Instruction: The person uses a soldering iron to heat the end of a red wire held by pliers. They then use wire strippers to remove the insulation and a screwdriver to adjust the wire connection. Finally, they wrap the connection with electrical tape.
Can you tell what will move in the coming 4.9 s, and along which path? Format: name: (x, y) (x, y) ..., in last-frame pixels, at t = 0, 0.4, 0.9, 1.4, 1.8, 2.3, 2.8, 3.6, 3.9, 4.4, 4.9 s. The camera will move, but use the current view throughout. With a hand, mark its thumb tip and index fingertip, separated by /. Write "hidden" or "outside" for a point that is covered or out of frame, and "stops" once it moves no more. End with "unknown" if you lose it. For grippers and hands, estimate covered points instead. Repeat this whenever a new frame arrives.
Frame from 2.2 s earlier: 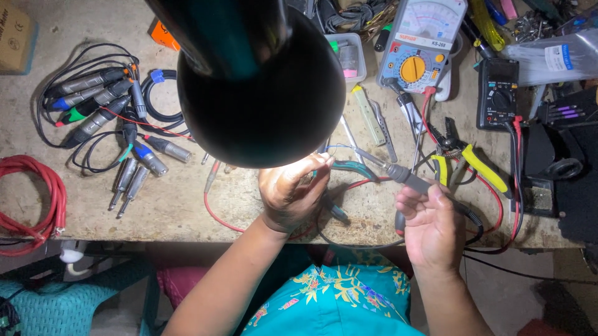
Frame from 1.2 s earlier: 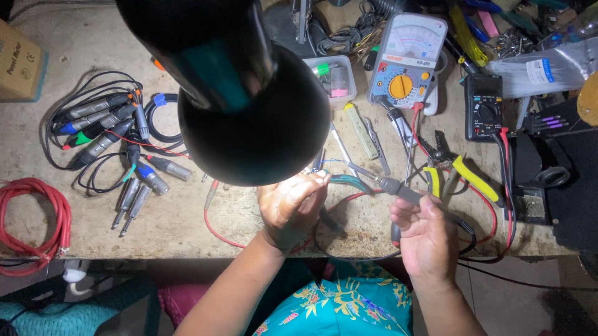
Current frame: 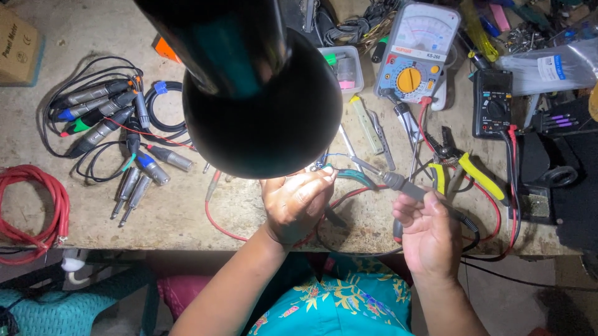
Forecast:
grey soldering iron: (402, 185) (402, 185) (401, 184) (452, 184) outside (574, 188) stops
left hand: (335, 178)/(330, 181) (334, 179)/(329, 182) (334, 178)/(330, 184) (270, 159)/(246, 151) (244, 161)/(242, 167) (281, 177)/(290, 163) (320, 178)/(310, 165) (333, 161)/(320, 144) (313, 148)/(290, 145) (329, 157)/(313, 140) (322, 164)/(310, 143)
right hand: (432, 197)/(414, 191) (432, 197)/(415, 192) (430, 197)/(414, 192) (482, 201)/(466, 195) outside (591, 198)/(596, 194) (517, 235)/(540, 244) (362, 137)/(359, 122) (361, 139)/(356, 122) (336, 163)/(329, 148) (334, 155)/(326, 144)

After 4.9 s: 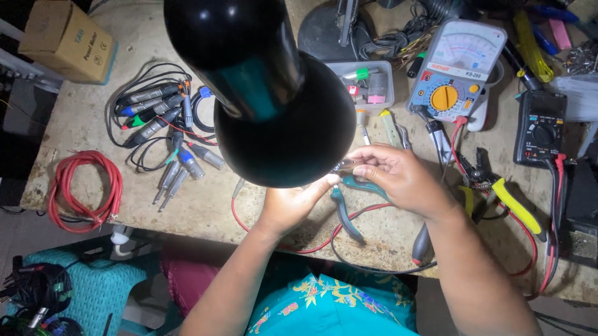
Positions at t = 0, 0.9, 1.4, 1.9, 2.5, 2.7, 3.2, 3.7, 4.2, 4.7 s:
teal-handled needle-nose pliers: (346, 198) (346, 198) (346, 198) (349, 191) (387, 204) (388, 204) (380, 202) (397, 196) stops
left hand: (337, 178)/(328, 156) (332, 176)/(326, 160) (316, 173)/(311, 165) (304, 161)/(300, 161) (313, 173)/(311, 166) (312, 173)/(312, 167) (318, 177)/(319, 168) (321, 177)/(321, 167) (323, 177)/(322, 167) (334, 186)/(328, 169)
right hand: (352, 170)/(346, 158) (522, 132)/(536, 108) (449, 178)/(450, 167) (347, 211)/(362, 203) (383, 216)/(408, 221) (384, 217)/(411, 224) (376, 215)/(405, 220) (398, 208)/(423, 215) (387, 208)/(409, 214) (395, 202)/(411, 207)

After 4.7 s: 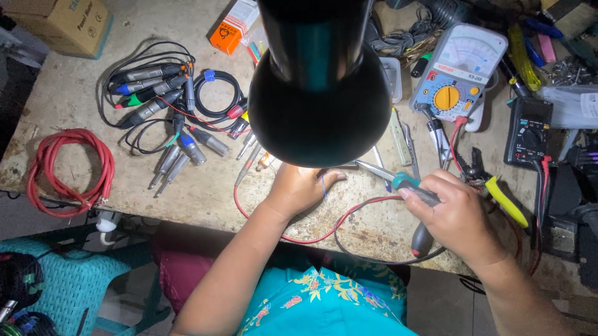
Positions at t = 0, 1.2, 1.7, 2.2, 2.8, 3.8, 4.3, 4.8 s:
teal-handled needle-nose pliers: (406, 184) (422, 169) (445, 174) stops
metal audio jack connector with blue wire: hidden (350, 177) (356, 186) (364, 174) (344, 174) (334, 167) (326, 170) (328, 170)
left hand: (344, 176)/(338, 160) (342, 197)/(342, 175) (349, 204)/(349, 184) (363, 181)/(360, 164) (345, 182)/(333, 169) (319, 157)/(319, 146) (312, 162)/(317, 150) (315, 163)/(319, 149)
right hand: (405, 193)/(420, 199) (414, 182)/(430, 168) (362, 174)/(358, 173) (377, 179)/(374, 173) (368, 177)/(371, 169) (341, 173)/(342, 163) (341, 176)/(341, 171) (340, 172)/(338, 170)

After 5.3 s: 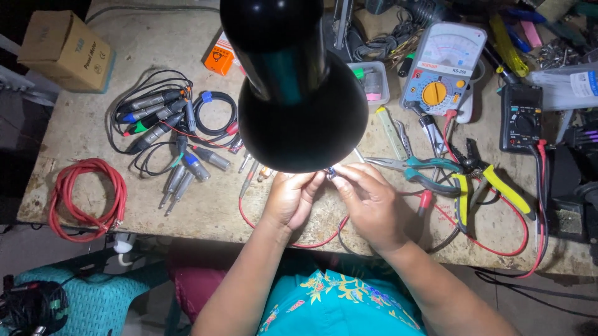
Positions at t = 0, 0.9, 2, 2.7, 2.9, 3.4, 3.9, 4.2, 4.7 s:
metal audio jack connector with blue wire: (330, 173) (339, 170) (346, 168) (344, 169) (347, 170) (346, 171) (349, 175) (347, 174) (354, 181)
left hand: (315, 167)/(313, 151) (331, 170)/(323, 150) (339, 173)/(331, 152) (341, 173)/(332, 157) (339, 175)/(330, 157) (340, 175)/(329, 157) (345, 180)/(339, 164) (344, 180)/(339, 164) (347, 186)/(345, 172)
right hand: (334, 178)/(333, 166) (340, 174)/(342, 164) (360, 160)/(361, 156) (357, 171)/(352, 162) (358, 173)/(355, 165) (356, 173)/(353, 167) (364, 175)/(358, 169) (365, 171)/(360, 169) (365, 184)/(364, 172)

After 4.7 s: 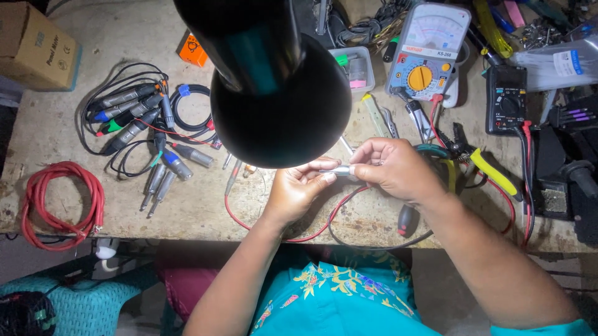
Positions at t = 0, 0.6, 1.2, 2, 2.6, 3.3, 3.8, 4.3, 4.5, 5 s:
teal-handled needle-nose pliers: (428, 151) (428, 151) (428, 151) (428, 151) (406, 156) (344, 171) (336, 170) (333, 169) stops
right hand: (353, 173)/(351, 161) (354, 168)/(353, 154) (345, 165)/(345, 155) (381, 160)/(380, 151) (400, 170)/(418, 162) (354, 171)/(365, 200) (350, 167)/(354, 199) (350, 170)/(354, 198) (352, 169)/(358, 202) (351, 169)/(364, 201)

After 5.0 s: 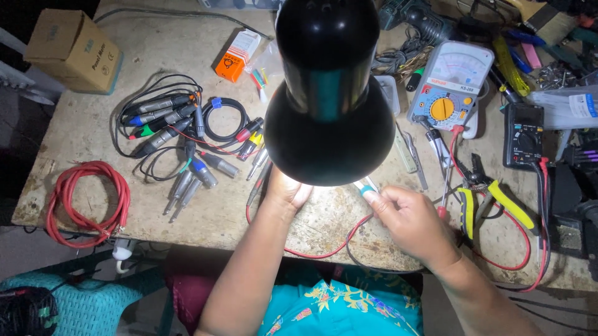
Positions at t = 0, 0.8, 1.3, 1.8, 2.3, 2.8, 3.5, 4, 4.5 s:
teal-handled needle-nose pliers: (368, 190) (370, 202) (388, 191) (424, 172) (442, 192) stops
right hand: (373, 192)/(383, 224) (374, 208)/(397, 235) (392, 195)/(405, 223) (402, 189)/(421, 191) (421, 158)/(418, 156) (416, 163)/(420, 153) (373, 180)/(374, 169) (360, 177)/(365, 174) (353, 176)/(361, 173)

